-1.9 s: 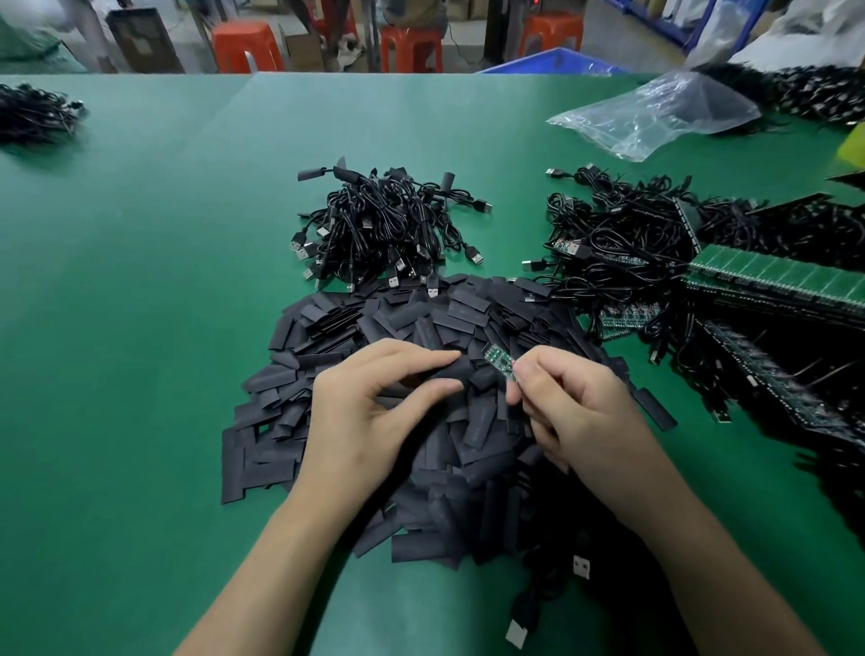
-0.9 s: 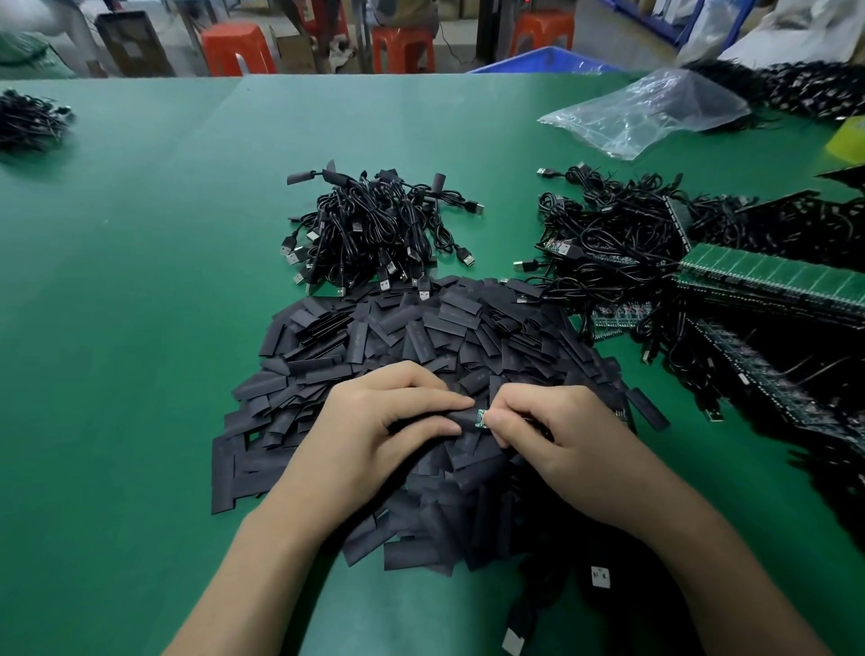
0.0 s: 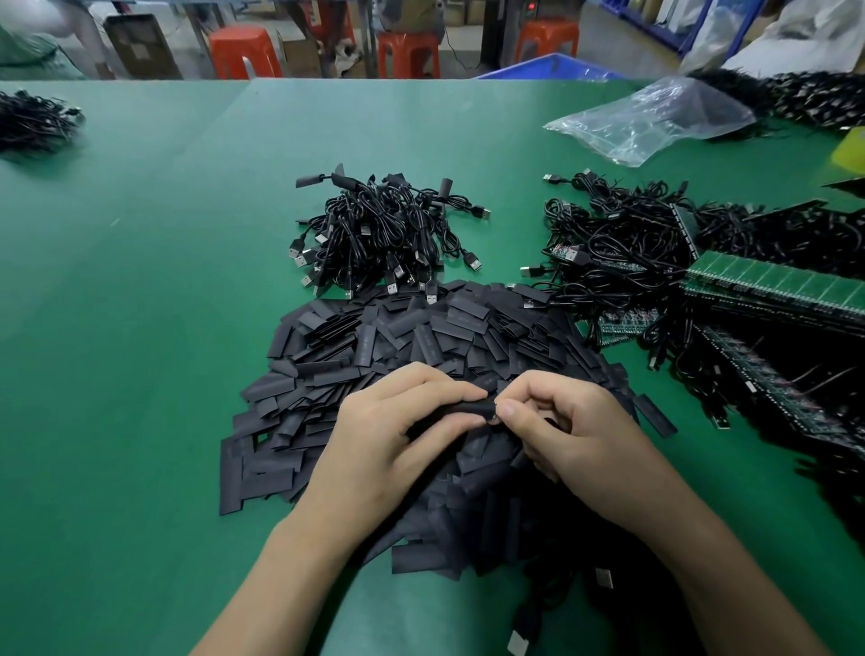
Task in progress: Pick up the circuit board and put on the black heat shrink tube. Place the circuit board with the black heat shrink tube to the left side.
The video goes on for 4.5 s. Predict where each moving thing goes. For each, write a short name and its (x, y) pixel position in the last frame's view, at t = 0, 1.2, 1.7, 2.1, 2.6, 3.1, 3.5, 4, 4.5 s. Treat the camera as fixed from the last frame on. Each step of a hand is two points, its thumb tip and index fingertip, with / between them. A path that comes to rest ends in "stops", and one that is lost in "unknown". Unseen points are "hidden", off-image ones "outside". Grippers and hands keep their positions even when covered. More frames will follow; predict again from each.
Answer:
small green circuit board with black USB cable: (484, 408) (478, 384) (483, 311) hidden hidden hidden hidden hidden hidden
black heat shrink tube: (469, 408) (472, 378) (476, 304) hidden hidden hidden hidden hidden hidden
small green circuit board with black USB cable: hidden hidden hidden (597, 430) (606, 423) (634, 431) (480, 400) (485, 414) (469, 394)
small green circuit board with black USB cable: hidden hidden hidden (609, 432) (618, 422) (652, 425) (498, 408) (503, 415) (547, 399)
small green circuit board with black USB cable: hidden hidden hidden (623, 434) (630, 423) (670, 425) (516, 403) (515, 412) (560, 399)
left hand: (472, 413)/(474, 388) (466, 390)/(445, 354) (435, 367)/(436, 318) (439, 370)/(445, 328) (455, 379)/(459, 348) (468, 390)/(477, 362) (493, 408)/(485, 398) (481, 418)/(493, 414) (478, 405)/(469, 403)
right hand: (499, 406)/(497, 426) (501, 393)/(494, 414) (507, 333)/(503, 356) (413, 117)/(426, 135) (581, 430)/(594, 391) (614, 423)/(649, 419) (483, 390)/(496, 387) (483, 409)/(497, 413) (503, 395)/(516, 368)

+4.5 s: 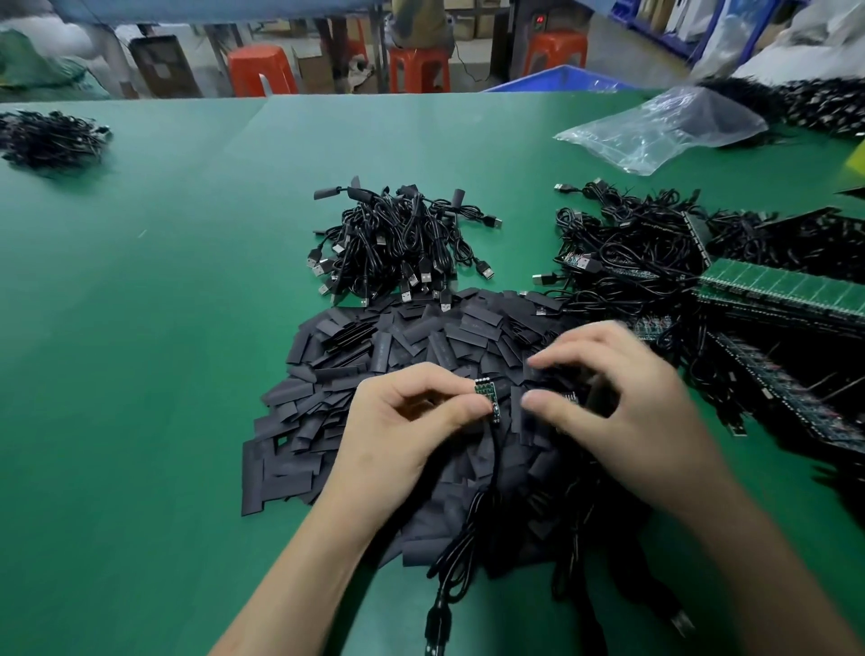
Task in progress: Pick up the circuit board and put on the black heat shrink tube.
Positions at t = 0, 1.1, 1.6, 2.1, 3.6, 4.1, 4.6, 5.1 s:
small green circuit board with black USB cable: (487, 396) (534, 366) (537, 365) (504, 395) (497, 397) (501, 407) (498, 409) (495, 411)
black heat shrink tube: hidden (487, 399) (458, 388) (469, 395) (463, 397) (472, 408) stops
left hand: (493, 409)/(485, 407) (468, 396)/(481, 387) (463, 395)/(458, 372) (469, 404)/(467, 385) (464, 408)/(462, 381) (476, 417)/(476, 394) stops
right hand: (517, 400)/(530, 374) (507, 390)/(515, 407) (538, 369)/(512, 414) (513, 393)/(520, 441) (514, 400)/(519, 421) (508, 408)/(519, 430) (505, 411)/(515, 433) (502, 410)/(502, 430)

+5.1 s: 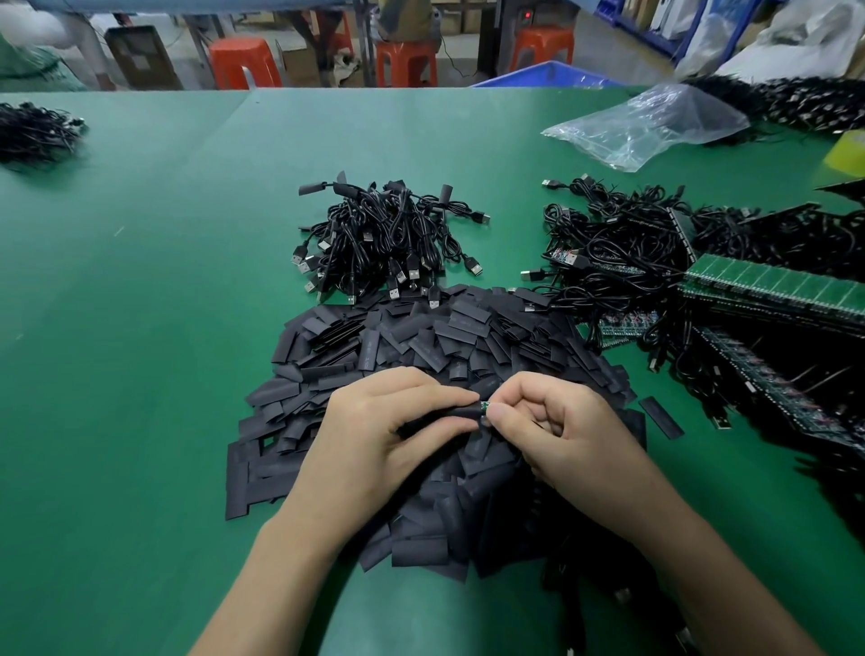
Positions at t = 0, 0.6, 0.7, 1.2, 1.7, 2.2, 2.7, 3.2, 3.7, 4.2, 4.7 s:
small green circuit board with black USB cable: (484, 410) (484, 415) (483, 416) (477, 389) (474, 387) (464, 381) (469, 387) (467, 373) (526, 309) hidden hidden
black heat shrink tube: (459, 411) (463, 416) (465, 416) (455, 379) (466, 382) (456, 374) (464, 380) (462, 367) (520, 303) hidden hidden
left hand: (471, 417)/(470, 392) (479, 423)/(481, 400) (482, 424)/(484, 400) (464, 392)/(443, 346) (469, 395)/(455, 341) (442, 373)/(437, 346) (453, 380)/(450, 357) (468, 390)/(446, 340) (427, 356)/(440, 366) (451, 371)/(462, 381) (451, 377)/(465, 382)
right hand: (491, 408)/(491, 428) (494, 415)/(492, 438) (492, 414)/(488, 438) (495, 399)/(479, 420) (492, 402)/(479, 424) (484, 404)/(482, 418) (485, 407)/(484, 425) (485, 402)/(477, 410) (537, 344)/(501, 359) (405, 119)/(418, 138) (569, 423)/(568, 389)

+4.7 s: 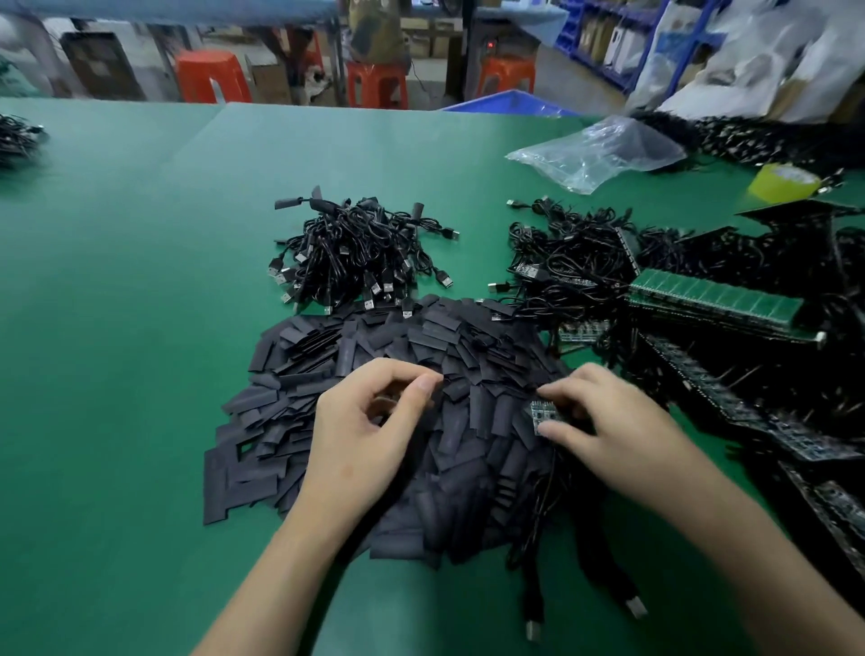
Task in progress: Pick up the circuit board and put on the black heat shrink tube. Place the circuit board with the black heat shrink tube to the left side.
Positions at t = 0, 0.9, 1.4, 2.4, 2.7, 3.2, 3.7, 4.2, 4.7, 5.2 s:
small green circuit board with black USB cable: (538, 415) (452, 401) (460, 415) (605, 360) (618, 349) (572, 358) (654, 289) (632, 279) (647, 300) (524, 332)
black heat shrink tube: hidden hidden hidden hidden hidden (453, 401) (487, 412) (520, 462) (510, 469) (501, 475)
small green circuit board with black USB cable: (550, 414) (469, 409) (476, 418) (554, 403) (570, 395) (577, 360) (583, 326) (565, 296) (562, 318) (565, 379)
left hand: (426, 378)/(439, 382) (459, 421)/(457, 414) (462, 431)/(458, 432) (490, 450)/(457, 412) (464, 429)/(458, 398) (459, 413)/(462, 385) (479, 428)/(493, 402) (521, 464)/(533, 437) (491, 407)/(498, 379) (504, 433)/(504, 394)
right hand: (534, 420)/(533, 390) (450, 399)/(460, 404) (465, 409)/(462, 416) (617, 328)/(615, 349) (647, 307)/(641, 330) (573, 352)/(579, 363) (684, 257)/(661, 285) (657, 260)/(627, 276) (674, 288)/(677, 305) (531, 323)/(540, 335)

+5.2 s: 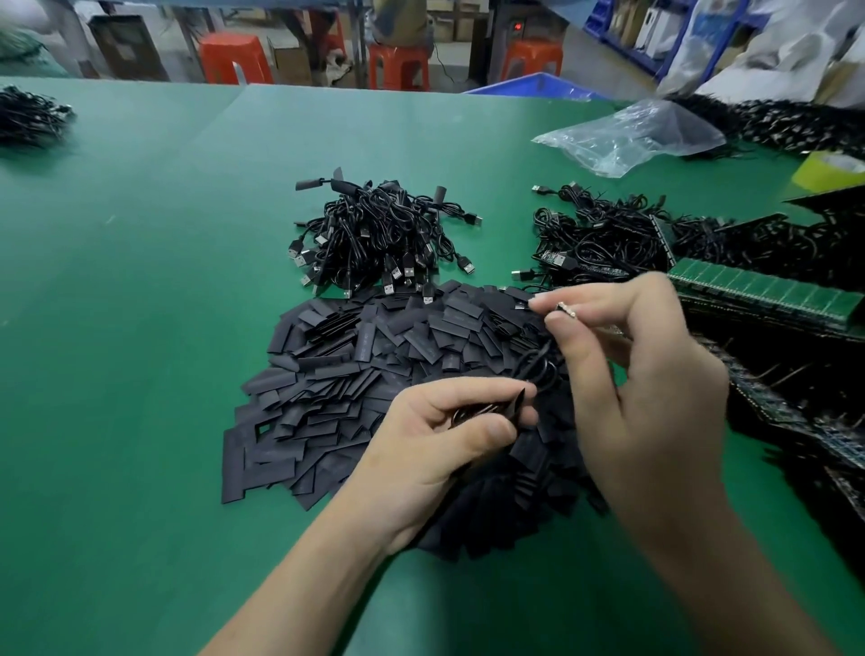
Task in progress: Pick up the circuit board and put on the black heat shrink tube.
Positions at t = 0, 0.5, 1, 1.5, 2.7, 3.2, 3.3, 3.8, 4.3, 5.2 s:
small green circuit board with black USB cable: (570, 314) (774, 205) (534, 355) (496, 386) (499, 397) (497, 405) (497, 407) (492, 390) (486, 373) (482, 369)
black heat shrink tube: (525, 468) (516, 474) (462, 381) (466, 384) (469, 396) (476, 406) (476, 409) (471, 386) (478, 369) (476, 365)
small green circuit board with black USB cable: (606, 363) (603, 418) hidden hidden hidden hidden hidden hidden hidden hidden
left hand: (534, 424)/(533, 384) (512, 481)/(525, 454) (466, 391)/(467, 365) (464, 393)/(467, 368) (470, 401)/(472, 377) (479, 410)/(481, 390) (483, 415)/(485, 392) (482, 396)/(479, 358) (456, 372)/(451, 353) (456, 369)/(450, 348)
right hand: (565, 309)/(575, 322) (787, 178)/(753, 210) (532, 355)/(536, 377) (508, 388)/(509, 392) (511, 399)/(514, 406) (501, 410)/(507, 420) (501, 410)/(507, 420) (507, 397)/(504, 404) (506, 386)/(510, 399) (506, 386)/(498, 389)

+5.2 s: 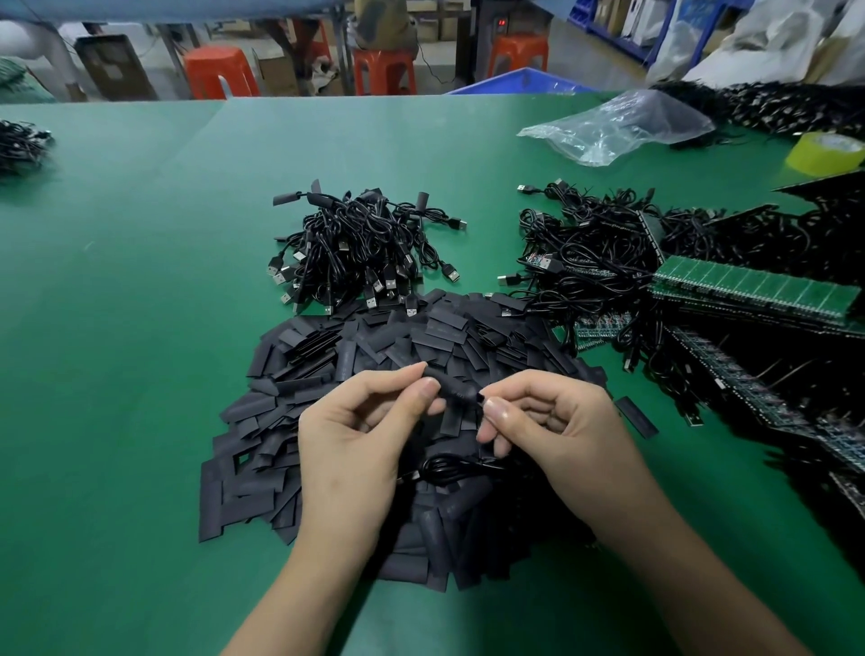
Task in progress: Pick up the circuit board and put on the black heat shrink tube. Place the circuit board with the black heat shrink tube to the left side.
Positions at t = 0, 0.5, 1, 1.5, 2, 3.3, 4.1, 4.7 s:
small green circuit board with black USB cable: (459, 390) (459, 394) (457, 391) (413, 361) (367, 131) hidden hidden hidden
black heat shrink tube: (453, 385) (453, 390) (452, 387) (406, 359) (365, 127) hidden hidden hidden
small green circuit board with black USB cable: hidden hidden hidden hidden (564, 428) (492, 371) (499, 364) (478, 394)
black heat shrink tube: hidden hidden hidden hidden hidden hidden (469, 403) (445, 395)
left hand: (431, 392)/(424, 369) (433, 392)/(433, 367) (435, 396)/(431, 368) (384, 364)/(382, 342) (513, 487)/(488, 444) (472, 415)/(467, 417) (459, 412)/(461, 379) (441, 403)/(440, 379)
right hand: (487, 405)/(478, 409) (483, 409)/(471, 412) (483, 404)/(464, 398) (481, 416)/(469, 393) (376, 127)/(400, 87) (490, 371)/(526, 428) (485, 389)/(496, 409) (491, 395)/(501, 437)

